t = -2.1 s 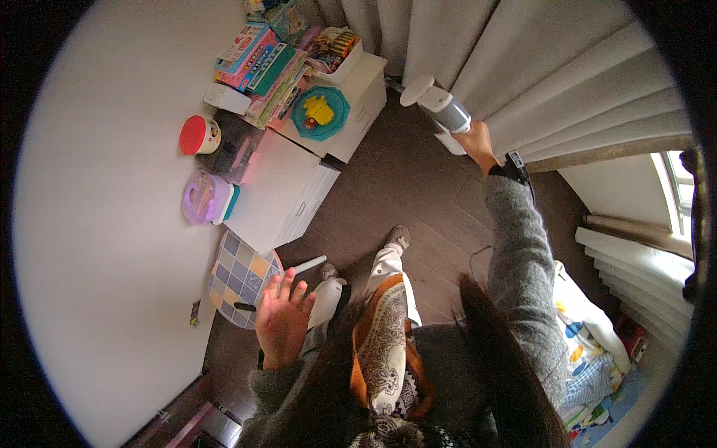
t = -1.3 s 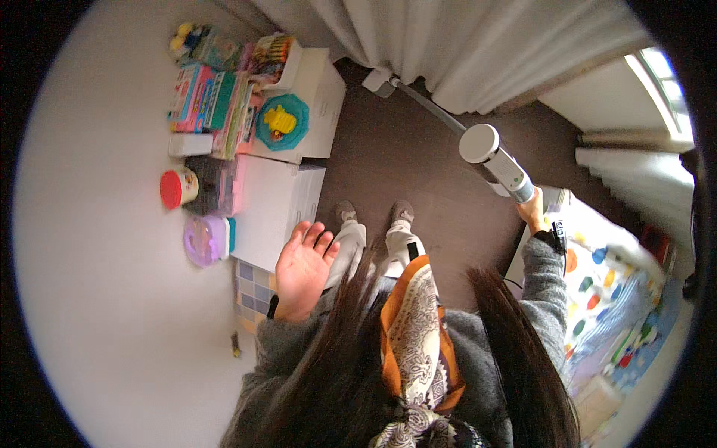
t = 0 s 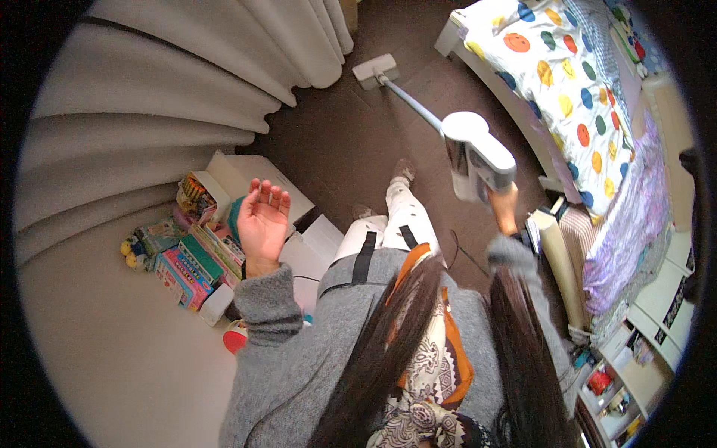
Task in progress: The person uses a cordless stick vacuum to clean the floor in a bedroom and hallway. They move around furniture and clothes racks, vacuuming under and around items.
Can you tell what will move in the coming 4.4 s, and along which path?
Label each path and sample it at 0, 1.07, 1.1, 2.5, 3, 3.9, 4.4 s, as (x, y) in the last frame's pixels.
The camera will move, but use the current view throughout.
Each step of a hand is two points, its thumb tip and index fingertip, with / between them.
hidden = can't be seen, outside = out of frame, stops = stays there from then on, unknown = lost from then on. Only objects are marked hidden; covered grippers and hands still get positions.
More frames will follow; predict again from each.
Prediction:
white and grey cordless stick vacuum: (473, 155) (520, 221) (525, 232) (537, 274) (550, 262) (515, 167) (434, 29)
left hand: (256, 193)/(256, 183) (393, 211)/(396, 202) (401, 208)/(404, 200) (421, 203)/(425, 195) (435, 207)/(437, 199) (280, 130)/(280, 122) (334, 36)/(336, 31)
right hand: (485, 187)/(494, 181) (532, 245)/(535, 239) (540, 259)/(543, 253) (543, 306)/(549, 301) (547, 287)/(549, 285) (523, 199)/(526, 201) (456, 55)/(462, 51)

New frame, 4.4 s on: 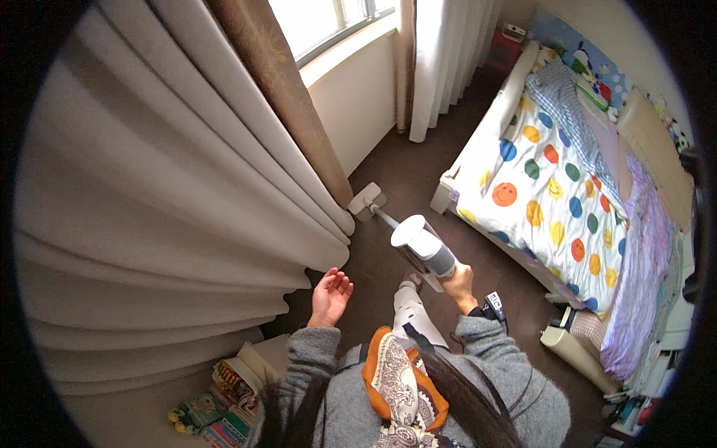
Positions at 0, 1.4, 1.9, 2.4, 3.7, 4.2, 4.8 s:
white and grey cordless stick vacuum: (419, 244) (418, 129) (383, 153) (375, 145) (458, 136) (450, 185) (482, 100)
left hand: (332, 277)/(333, 271) (282, 124)/(278, 123) (275, 129)/(275, 125) (265, 139)/(268, 134) (289, 106)/(284, 110) (432, 44)/(437, 45) (430, 17)/(432, 18)
right hand: (441, 269)/(446, 261) (420, 133)/(420, 137) (374, 165)/(375, 169) (353, 159)/(358, 163) (452, 151)/(458, 156) (424, 191)/(428, 200) (473, 111)/(479, 118)

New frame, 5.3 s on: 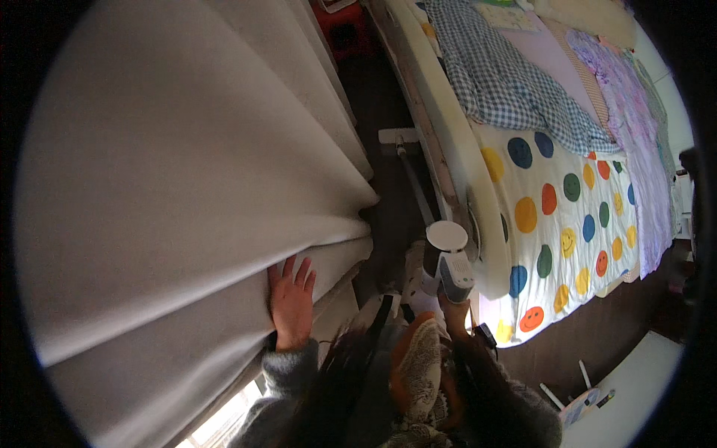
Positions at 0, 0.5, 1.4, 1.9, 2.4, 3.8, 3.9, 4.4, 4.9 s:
white and grey cordless stick vacuum: (448, 253) (404, 103) (370, 86) (371, 116) (388, 153) (462, 331) (458, 333) (470, 429) outside
left hand: (283, 276)/(276, 252) (267, 289)/(270, 270) (262, 293)/(267, 277) (284, 329)/(282, 316) (258, 286)/(256, 274) (336, 373)/(324, 348) (341, 373)/(331, 350) (378, 350)/(378, 328) (438, 386)/(446, 371)
right hand: (440, 291)/(449, 287) (402, 126)/(409, 124) (368, 102)/(368, 92) (376, 143)/(367, 120) (408, 182)/(393, 159) (453, 353)/(459, 346) (452, 357)/(462, 348) outside/(478, 447) outside

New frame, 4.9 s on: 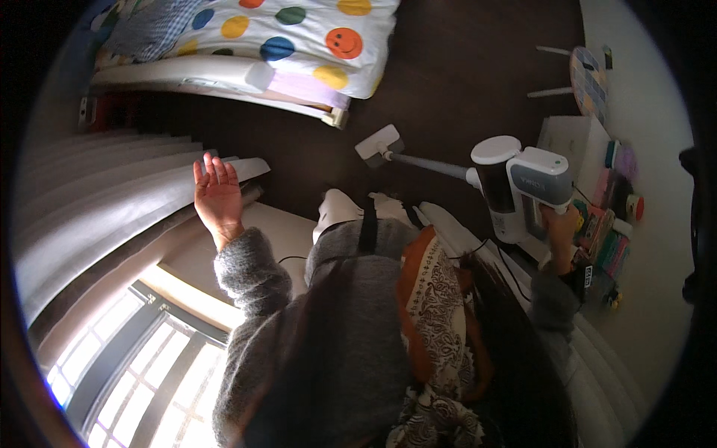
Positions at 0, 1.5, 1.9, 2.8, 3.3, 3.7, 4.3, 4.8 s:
white and grey cordless stick vacuum: (513, 186) (447, 44) (503, 128) (520, 219) (529, 169) (563, 103) (552, 140) (533, 12)
left hand: (205, 176)/(197, 160) (209, 79)/(206, 66) (263, 65)/(257, 50) (312, 16)/(314, 6) (276, 20)/(274, 11) (417, 6)/outside (428, 6)/outside outside
right hand: (540, 205)/(544, 201) (446, 62)/(449, 63) (520, 150)/(523, 152) (521, 257)/(529, 259) (523, 187)/(532, 195) (558, 112)/(563, 115) (548, 174)/(564, 171) (535, 28)/(545, 26)

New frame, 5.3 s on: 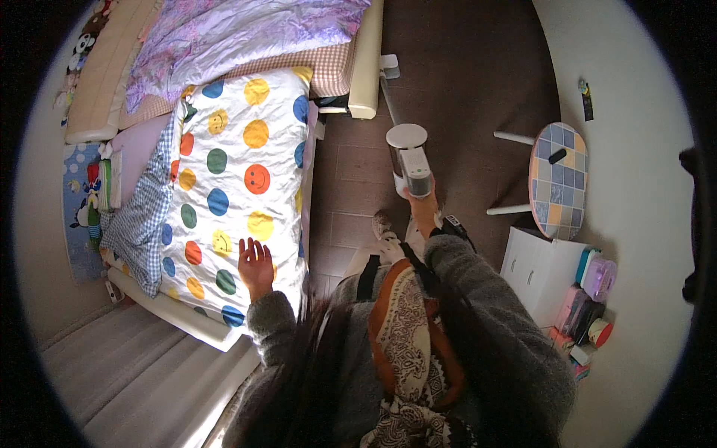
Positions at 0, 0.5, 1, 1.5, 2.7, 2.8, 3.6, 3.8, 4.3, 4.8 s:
white and grey cordless stick vacuum: (410, 155) (403, 74) (405, 19) outside outside outside outside outside (518, 21) (519, 92)
left hand: (248, 251)/(240, 239) (250, 170)/(243, 165) (272, 83)/(264, 84) outside outside outside outside outside outside outside
right hand: (405, 190)/(429, 170) (397, 104)/(418, 86) (401, 41)/(419, 28) outside outside outside outside outside (530, 34)/(537, 34) (524, 117)/(531, 123)

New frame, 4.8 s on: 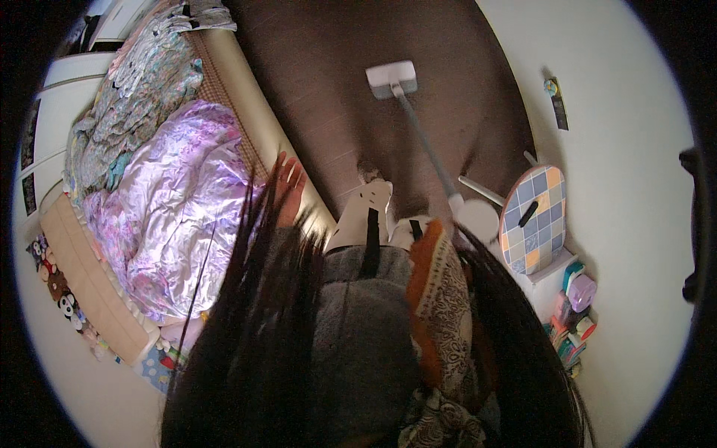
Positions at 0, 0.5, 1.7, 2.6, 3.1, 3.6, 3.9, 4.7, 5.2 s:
white and grey cordless stick vacuum: (473, 218) (496, 205) (486, 308) (474, 306) (470, 344) (462, 390) (446, 380) (451, 400) (450, 399)
left hand: (282, 168)/(283, 154) (292, 235)/(291, 220) (376, 280)/(379, 267) (312, 279)/(315, 261) (340, 325)/(341, 313) (368, 341)/(374, 331) (352, 342)/(356, 333) (381, 340)/(386, 331) (392, 339)/(398, 328)
right hand: (475, 285)/(485, 275) (497, 242)/(508, 230) (487, 333)/(492, 329) (473, 329)/(479, 322) (470, 363)/(475, 359) (459, 404)/(460, 404) (446, 396)/(450, 392) (450, 414)/(452, 414) (447, 406)/(447, 407)

